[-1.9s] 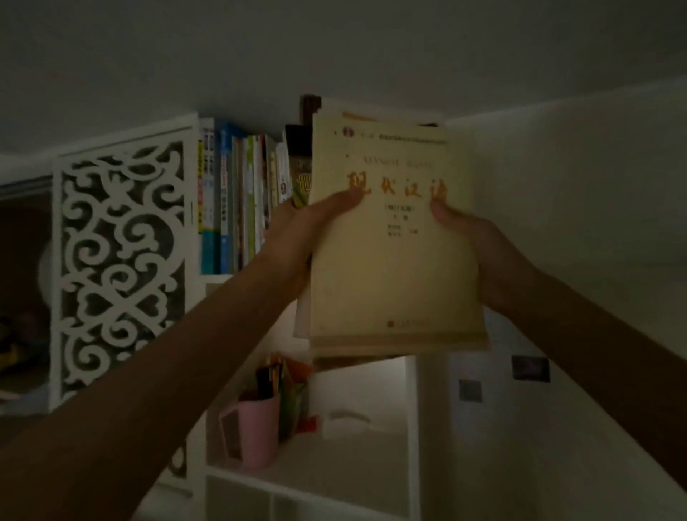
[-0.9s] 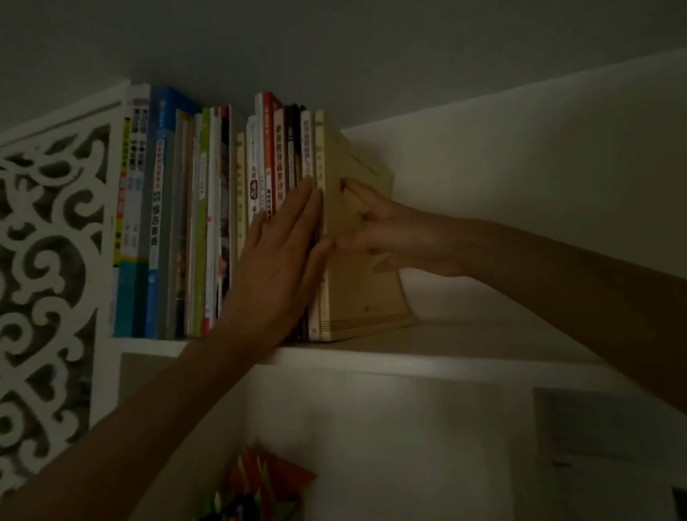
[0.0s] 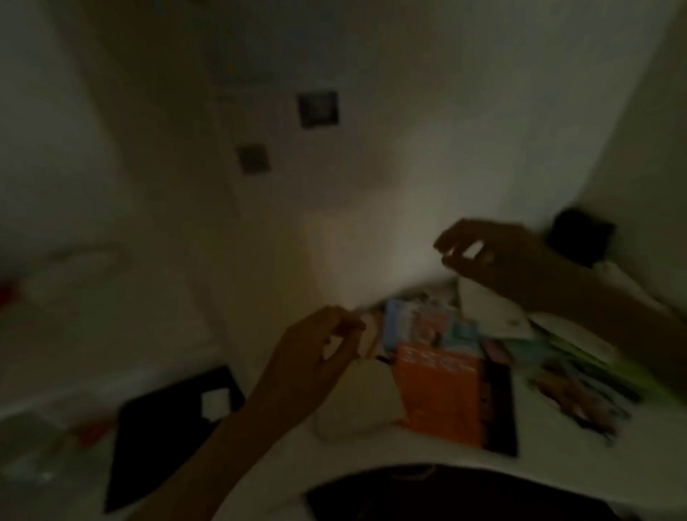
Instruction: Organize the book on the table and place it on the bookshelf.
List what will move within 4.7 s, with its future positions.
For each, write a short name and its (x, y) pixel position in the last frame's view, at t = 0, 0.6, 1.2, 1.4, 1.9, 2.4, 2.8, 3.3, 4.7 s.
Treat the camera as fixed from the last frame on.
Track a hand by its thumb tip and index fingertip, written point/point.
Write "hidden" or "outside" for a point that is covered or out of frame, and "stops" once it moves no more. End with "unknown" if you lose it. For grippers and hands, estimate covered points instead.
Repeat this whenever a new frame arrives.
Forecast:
orange book with black band: (453, 397) (457, 396) (459, 348) (388, 352) (359, 372) (353, 370) (355, 372) (358, 371) (363, 138)
beige textbook with diagonal stripe: (360, 400) (360, 400) (350, 375) (326, 390) hidden hidden hidden hidden hidden
light blue illustrated books: (429, 328) (429, 328) (429, 328) (429, 328) (429, 328) (446, 345) (423, 332) (427, 312) (318, 257)
left hand: (368, 331)/(368, 329) (438, 394)/(430, 384) (330, 381)/(322, 383) (311, 382)/(314, 387) (356, 366)/(338, 368) (347, 369)/(335, 363) (350, 370)/(340, 367) (348, 367)/(340, 362) (318, 300)/(230, 215)
right hand: (439, 260)/(430, 251) (494, 368)/(492, 356) (497, 340)/(489, 332) (422, 357)/(416, 354) (418, 348)/(425, 349) (467, 344)/(483, 335) (430, 318)/(425, 289) (444, 308)/(435, 299) (388, 237)/(399, 208)

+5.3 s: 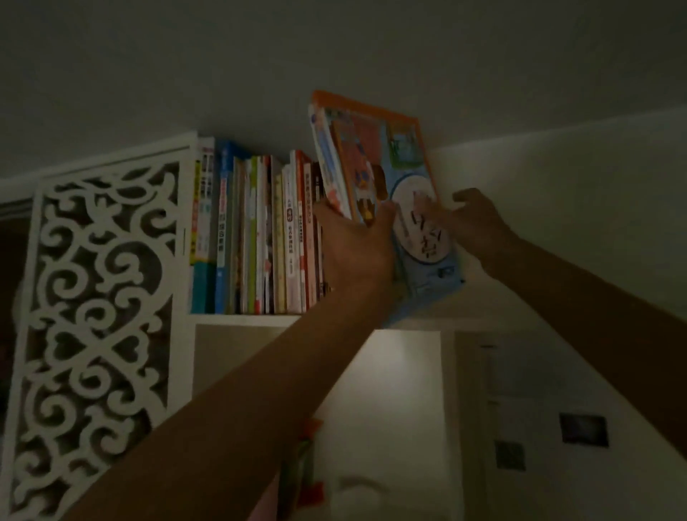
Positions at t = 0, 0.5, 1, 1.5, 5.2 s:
orange book with black band: (365, 177) (362, 234) (363, 234) hidden hidden
light blue illustrated books: (395, 215) (378, 241) (383, 247) hidden hidden
left hand: (388, 199)/(338, 192) (361, 262)/(337, 221) (372, 272)/(363, 250) outside outside
right hand: (412, 202)/(434, 202) (364, 258)/(373, 225) (379, 262)/(381, 236) outside outside

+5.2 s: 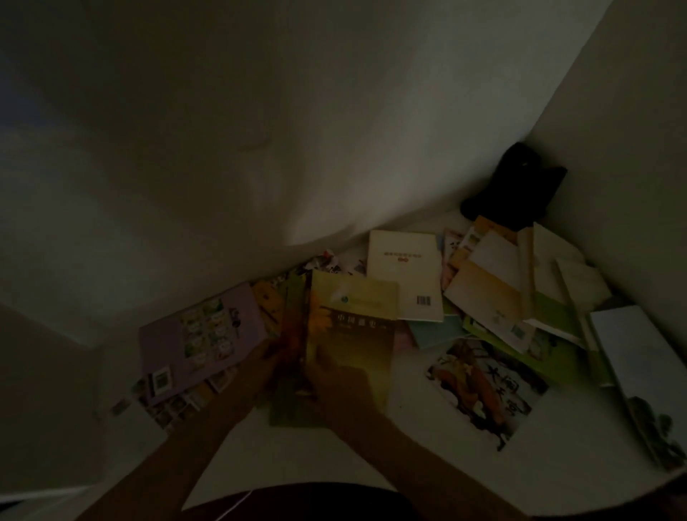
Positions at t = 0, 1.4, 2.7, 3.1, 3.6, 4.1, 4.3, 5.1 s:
olive green history textbook: (349, 344) (325, 359) stops
white book with red title: (406, 274) (406, 274) (392, 310) (401, 297) (383, 286) (366, 303) (360, 299) (336, 343)
white and orange textbook: (492, 290) (492, 290) (491, 279) (535, 260) (460, 272) (427, 289) (425, 290) (372, 302)
orange children's book with picture rows: (480, 238) (480, 238) (480, 238) (480, 238) (480, 238) (480, 238) (488, 244) (495, 233)
left hand: (293, 347)/(301, 349) (293, 344)/(270, 329) (391, 278)/(387, 273) (396, 249)/(397, 257) (415, 255)/(418, 270) (406, 274)/(399, 262) (403, 270)/(392, 259) (355, 275)/(353, 274)
right hand: (300, 417)/(305, 374) (433, 312)/(434, 320) (446, 325)/(466, 318) (548, 280)/(553, 266) (493, 306)/(480, 298) (488, 287)/(489, 295) (470, 276)/(479, 258) (468, 280)/(464, 285)

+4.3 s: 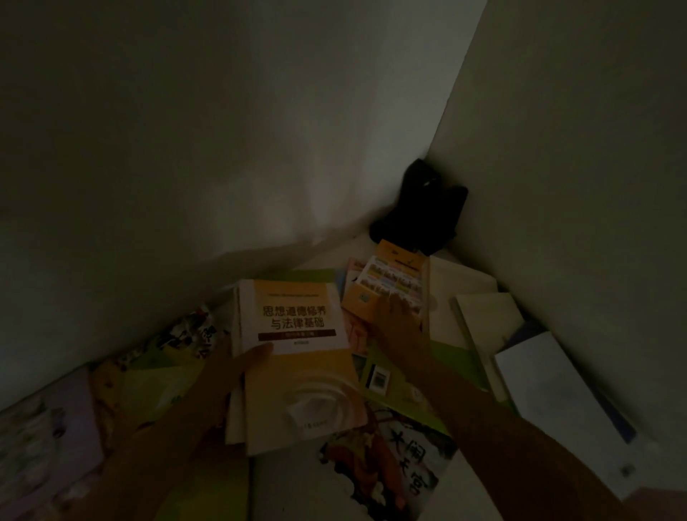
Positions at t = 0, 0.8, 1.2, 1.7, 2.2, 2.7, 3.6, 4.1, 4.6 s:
white book with red title: (236, 371) (183, 456) (86, 520) (90, 426) (95, 436) (105, 461) hidden hidden hidden
white and orange textbook: (301, 363) (213, 404) outside (103, 415) (104, 428) outside hidden hidden hidden
orange children's book with picture rows: (386, 285) (324, 337) outside outside outside outside hidden hidden hidden
brown book with portrait cover: hidden (284, 363) (168, 440) (176, 457) (164, 479) outside hidden hidden hidden
left hand: (273, 339)/(264, 322) (184, 373)/(194, 364) (88, 444)/(120, 446) (124, 479)/(114, 446) (116, 507)/(104, 431) outside/(116, 512) unknown
right hand: (373, 319)/(385, 295) (318, 378)/(315, 384) (174, 504)/(204, 458) (255, 474)/(271, 480) (173, 447)/(220, 400) outside/(205, 477) unknown

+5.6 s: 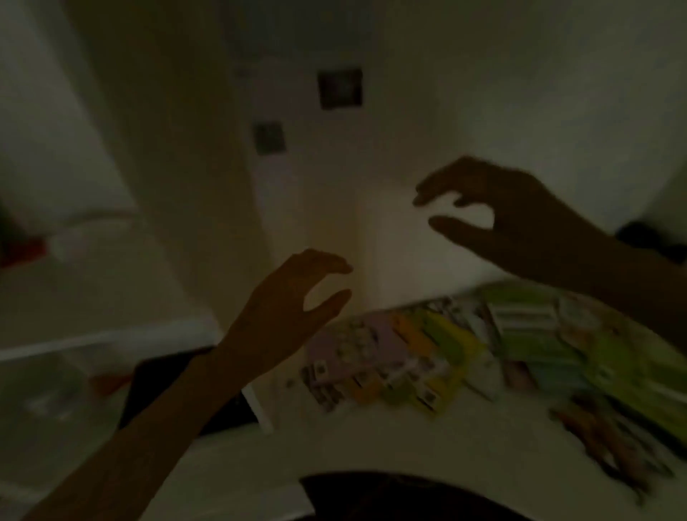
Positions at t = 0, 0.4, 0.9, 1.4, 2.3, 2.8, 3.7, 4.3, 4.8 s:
purple children's book: (356, 346) (356, 346) (359, 339) (378, 333) (395, 338) (408, 336) (430, 370) (437, 326) (438, 313)
orange children's book: (408, 338) (408, 338) (408, 338) (415, 347) (437, 335) (441, 323) (470, 357) hidden hidden
green children's book: (435, 349) (435, 349) (435, 349) (435, 349) (445, 337) (442, 332) (478, 365) (458, 345) (440, 327)
yellow children's book: (453, 363) (453, 363) (453, 363) (453, 363) (453, 363) (440, 360) (485, 361) (436, 339) (433, 370)
left hand: (349, 292)/(354, 270) (401, 346)/(397, 338) (378, 365)/(357, 348) (397, 346)/(386, 354) (433, 364)/(405, 361) (431, 356)/(410, 340) (364, 394)/(351, 365) (463, 333)/(435, 309) (436, 354)/(434, 339)
right hand: (425, 219)/(410, 204) (473, 342)/(461, 336) (425, 351)/(423, 339) (418, 339)/(416, 335) (445, 347)/(452, 342) (458, 334)/(440, 342) (458, 362)/(467, 353) (427, 347)/(440, 326) (459, 365)/(461, 337)

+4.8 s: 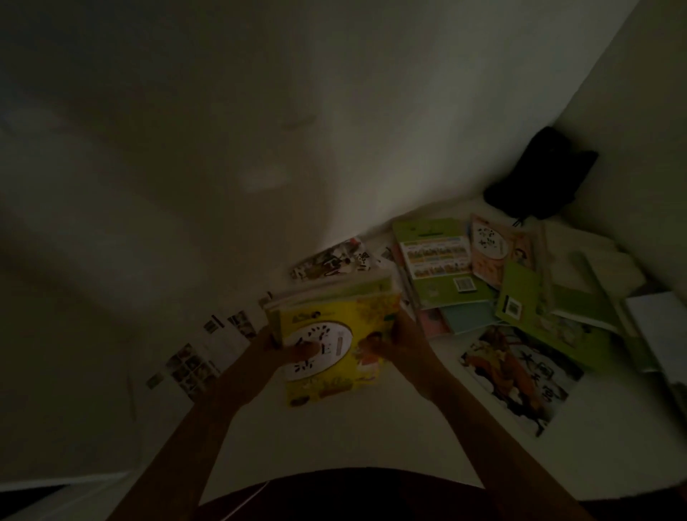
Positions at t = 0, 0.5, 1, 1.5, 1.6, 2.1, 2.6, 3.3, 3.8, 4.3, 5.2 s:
yellow children's book: (335, 346) (359, 336) (345, 327) (378, 330) (382, 280) (384, 277) hidden hidden hidden hidden hidden
green idiom story book: (440, 261) (440, 261) (458, 234) (350, 323) (352, 328) (352, 329) (361, 374) (363, 380) (361, 386) (370, 375) (373, 375)
pink idiom puzzle book: hidden hidden (475, 233) (475, 233) (476, 237) (499, 204) (395, 286) (388, 297) (350, 268) (377, 250) (373, 247)
teal children's book with clock: (469, 317) (469, 317) (469, 317) (469, 317) (469, 317) (462, 296) (455, 276) (447, 248) (365, 310) (376, 301) (375, 302)
peach children's book: (501, 250) (501, 250) (501, 250) (501, 250) (501, 250) (501, 250) (501, 250) (501, 250) (501, 250) (492, 254) (465, 235)
blue children's book with picture rows: hidden hidden hidden hidden hidden (484, 211) (484, 211) (484, 211) (484, 211) (484, 211) (498, 209)
left hand: (323, 356)/(326, 323) (354, 331)/(343, 308) (332, 303)/(324, 310) (345, 317)/(324, 297) (347, 317)/(309, 295) (338, 303)/(307, 278) (351, 310)/(318, 279) (342, 308)/(307, 282) (348, 313)/(305, 287) (359, 302)/(320, 275) (360, 302)/(316, 282)
right hand: (363, 340)/(364, 305) (425, 312)/(430, 296) (490, 254)/(483, 249) (436, 315)/(437, 315) (437, 303)/(446, 280) (476, 264)/(463, 264) (439, 301)/(448, 294) (485, 268)/(472, 268) (427, 314)/(430, 302) (467, 292)/(472, 279) (465, 253)/(469, 250)

